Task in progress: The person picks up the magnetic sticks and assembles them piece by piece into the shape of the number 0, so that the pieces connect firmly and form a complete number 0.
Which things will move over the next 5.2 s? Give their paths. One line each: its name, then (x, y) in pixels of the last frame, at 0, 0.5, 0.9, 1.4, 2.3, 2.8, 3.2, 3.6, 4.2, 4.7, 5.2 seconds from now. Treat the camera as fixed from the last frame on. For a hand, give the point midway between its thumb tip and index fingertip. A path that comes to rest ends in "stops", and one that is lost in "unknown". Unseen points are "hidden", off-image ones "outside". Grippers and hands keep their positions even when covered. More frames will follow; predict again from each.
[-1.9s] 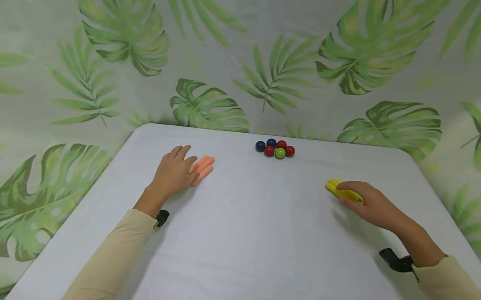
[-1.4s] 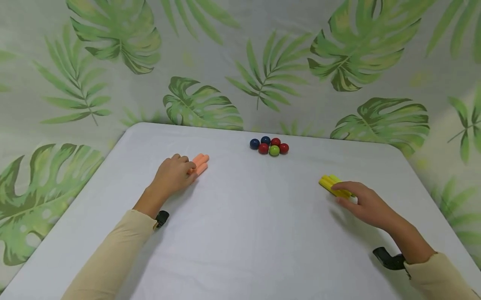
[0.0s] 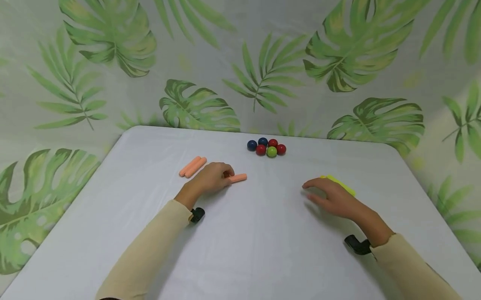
peach magnetic stick: (234, 178) (253, 175) (258, 173) (258, 173) (258, 174) (258, 174) (257, 174) (257, 174) (258, 173) (257, 173) (255, 167)
red magnetic ball: (281, 149) (281, 149) (281, 149) (281, 149) (281, 149) (284, 149) (287, 156) (287, 164) (286, 167) (285, 167) (282, 167)
left hand: (236, 180) (254, 174) (259, 171) (259, 173) (259, 173) (258, 173) (259, 173) (259, 174) (259, 173) (259, 173) (258, 167)
right hand: (308, 192) (299, 187) (301, 185) (300, 176) (287, 149) (287, 148) (288, 156) (287, 164) (287, 167) stops

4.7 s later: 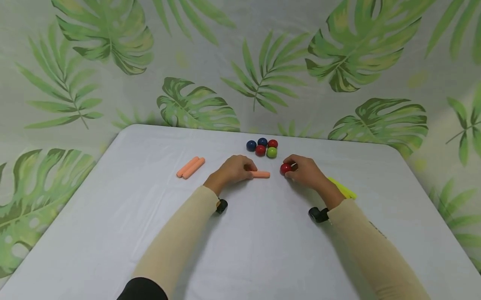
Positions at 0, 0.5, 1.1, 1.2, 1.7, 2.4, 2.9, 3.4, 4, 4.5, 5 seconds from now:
peach magnetic stick: (257, 174) (255, 168) (255, 167) (255, 167) (258, 166) (266, 168) (266, 167) stops
left hand: (259, 174) (258, 168) (257, 166) (257, 166) (260, 164) (266, 167) (266, 165) (262, 162) (205, 160) (193, 167) (199, 165)

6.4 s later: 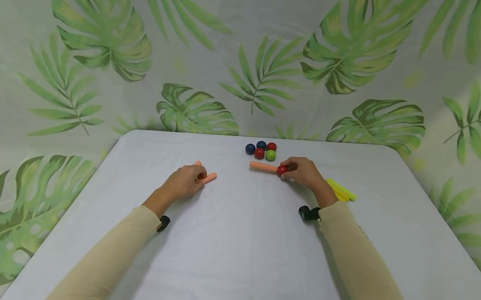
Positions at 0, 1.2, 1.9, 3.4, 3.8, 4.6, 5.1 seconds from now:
blue magnetic ball: (250, 149) (250, 149) (250, 149) (242, 157) (238, 159) (234, 165) (233, 163)
left hand: (208, 183) (213, 176) (242, 151) (247, 156) (244, 158) (239, 165) (238, 163)

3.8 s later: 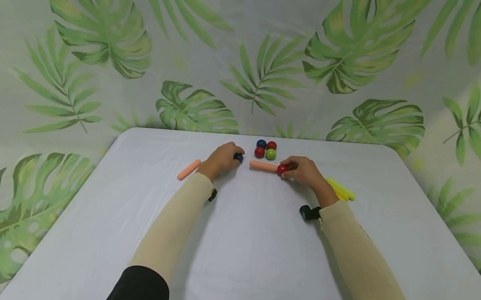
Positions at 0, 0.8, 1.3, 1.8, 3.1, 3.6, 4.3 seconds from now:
blue magnetic ball: (238, 157) (234, 164) (233, 162) (237, 167) (240, 167) (243, 168) (244, 168)
left hand: (244, 157) (240, 164) (238, 162) (242, 166) (245, 167) (248, 168) (249, 168)

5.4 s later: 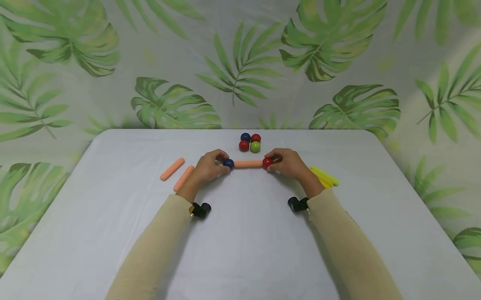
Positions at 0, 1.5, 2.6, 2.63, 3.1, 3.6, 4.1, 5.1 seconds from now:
peach magnetic stick: (183, 178) (183, 178) (186, 179) (186, 179) (188, 180) (189, 180) (189, 182) (197, 191)
left hand: (233, 163) (190, 166) (188, 175) (188, 175) (192, 173) (195, 173) (195, 173) (203, 181)

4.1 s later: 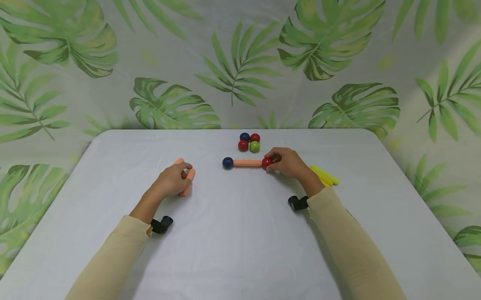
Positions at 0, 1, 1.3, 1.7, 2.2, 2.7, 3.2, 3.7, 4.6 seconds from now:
peach magnetic stick: (188, 182) (196, 191) (201, 192) (205, 191) (216, 186) (222, 179) (226, 177) stops
left hand: (194, 173) (202, 181) (206, 181) (210, 180) (220, 176) (226, 171) stops

